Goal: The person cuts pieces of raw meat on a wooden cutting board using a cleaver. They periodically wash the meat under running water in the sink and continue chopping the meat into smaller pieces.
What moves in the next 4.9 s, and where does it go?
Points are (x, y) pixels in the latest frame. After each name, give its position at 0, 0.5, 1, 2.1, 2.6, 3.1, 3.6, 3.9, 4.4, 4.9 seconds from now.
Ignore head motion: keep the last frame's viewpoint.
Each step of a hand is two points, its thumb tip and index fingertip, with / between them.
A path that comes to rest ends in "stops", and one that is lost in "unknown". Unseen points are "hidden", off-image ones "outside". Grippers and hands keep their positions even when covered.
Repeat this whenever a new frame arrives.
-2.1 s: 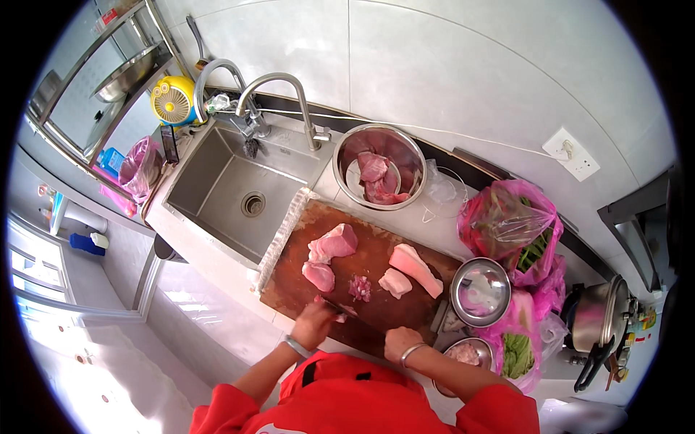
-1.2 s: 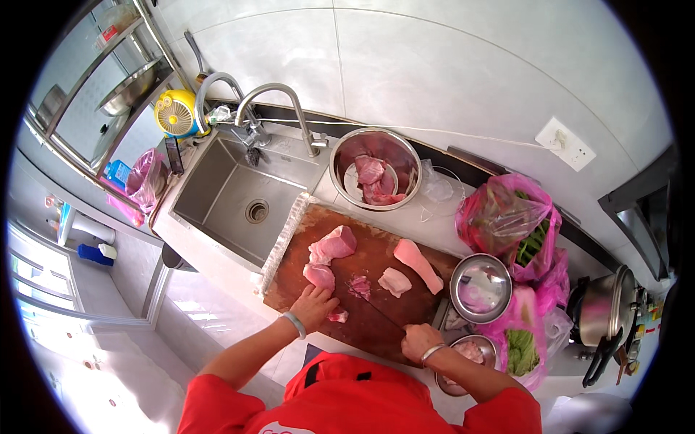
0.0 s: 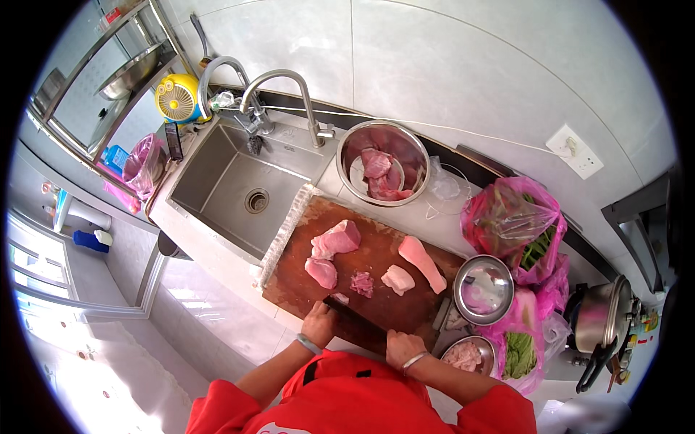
dark-bladed cleaver: (355, 318) (356, 315) (342, 305) (353, 312) (361, 309) (340, 302) (358, 312) (351, 311) (349, 308) (361, 314)
right hand: (393, 346)/(395, 342) (395, 340)/(398, 336) (386, 331)/(387, 329) (394, 339)/(395, 337) (399, 340)/(400, 338) (378, 335)/(378, 333) (396, 343)/(397, 342) (389, 343)/(391, 342) (386, 339)/(388, 338) (395, 344)/(399, 343)

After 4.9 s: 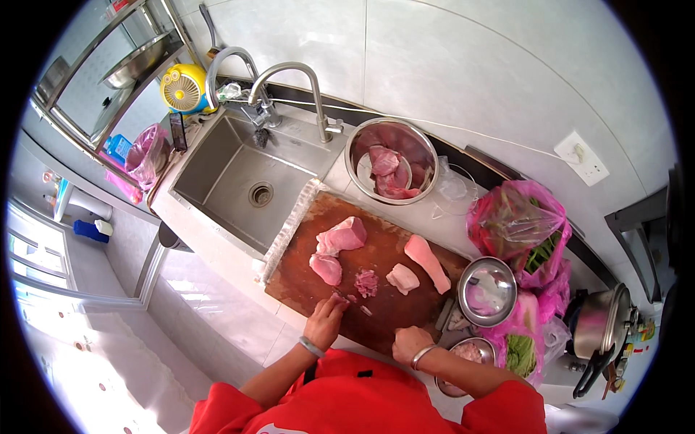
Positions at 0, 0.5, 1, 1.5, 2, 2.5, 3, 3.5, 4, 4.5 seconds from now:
dark-bladed cleaver: (364, 312) (358, 318) (324, 294) (361, 313) (344, 304) (364, 303) (352, 317) (322, 296) (355, 314) (343, 305)
right hand: (398, 343)/(401, 342) (397, 345)/(399, 343) (369, 328)/(369, 327) (396, 343)/(401, 343) (382, 337)/(383, 337) (399, 336)/(400, 335) (391, 347)/(392, 346) (364, 330)/(365, 329) (392, 346)/(394, 345) (382, 340)/(384, 338)

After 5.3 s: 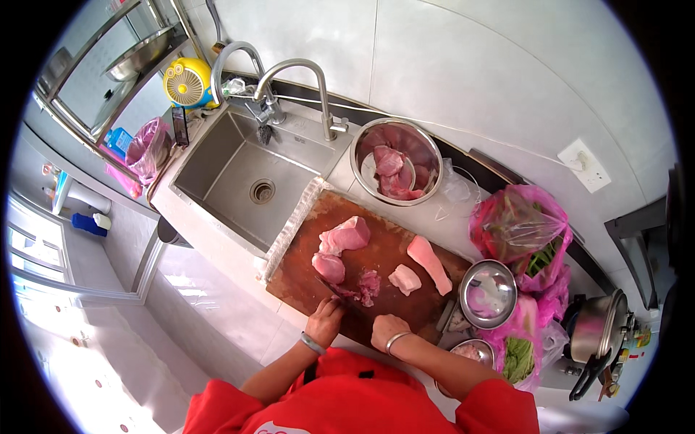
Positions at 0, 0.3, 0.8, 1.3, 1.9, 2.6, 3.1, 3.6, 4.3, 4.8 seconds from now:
dark-bladed cleaver: (345, 298) (369, 311) (349, 313) (329, 299) (349, 311) (360, 311) (339, 304) (358, 309) (330, 300) (355, 313)
right hand: (380, 335)/(382, 334) (399, 343)/(402, 342) (392, 339)/(392, 337) (372, 330)/(373, 329) (389, 343)/(390, 343) (393, 345)/(394, 345) (374, 339)/(376, 340) (393, 345)/(394, 346) (366, 337)/(367, 337) (387, 349)/(389, 350)

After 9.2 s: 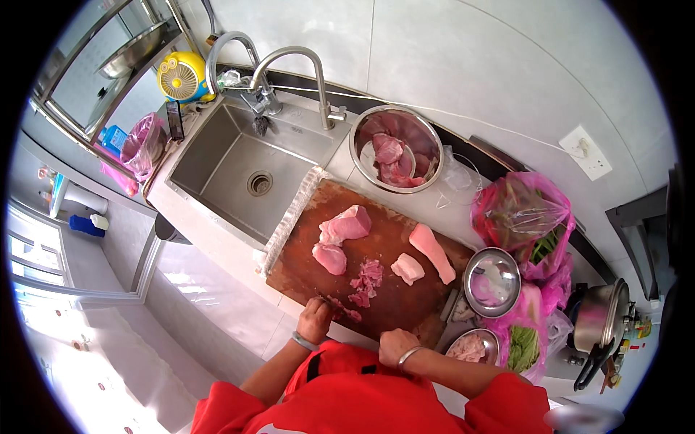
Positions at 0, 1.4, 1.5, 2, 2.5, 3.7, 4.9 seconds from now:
dark-bladed cleaver: (347, 314) (341, 313) (333, 309) (355, 312) (325, 300) (335, 310) (358, 322)
right hand: (385, 348)/(388, 347) (381, 345)/(382, 343) (374, 340)/(375, 338) (394, 347)/(395, 345) (366, 335)/(368, 334) (375, 340)/(377, 340) (395, 348)/(396, 347)

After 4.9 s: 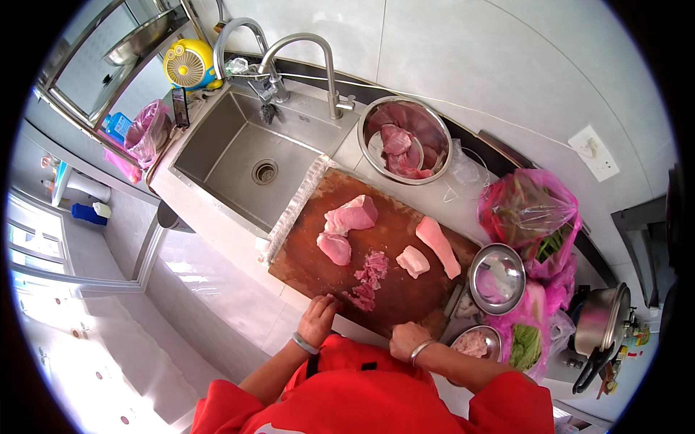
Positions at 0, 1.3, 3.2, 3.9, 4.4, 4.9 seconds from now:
dark-bladed cleaver: (361, 315) (346, 310) (343, 310) (348, 315) (328, 300) (351, 306)
small piece of raw pork: (336, 304) (330, 305) (325, 305) (323, 304) (315, 295) (322, 297)
left hand: (332, 313)/(339, 304) (330, 315)/(337, 306) (327, 315)/(332, 305) (326, 311)/(329, 304) (318, 306)/(323, 298) (321, 305)/(327, 299)
right hand: (398, 342)/(398, 341) (386, 343)/(386, 341) (381, 340)/(382, 339) (387, 345)/(389, 344) (369, 336)/(369, 333) (389, 332)/(390, 330)

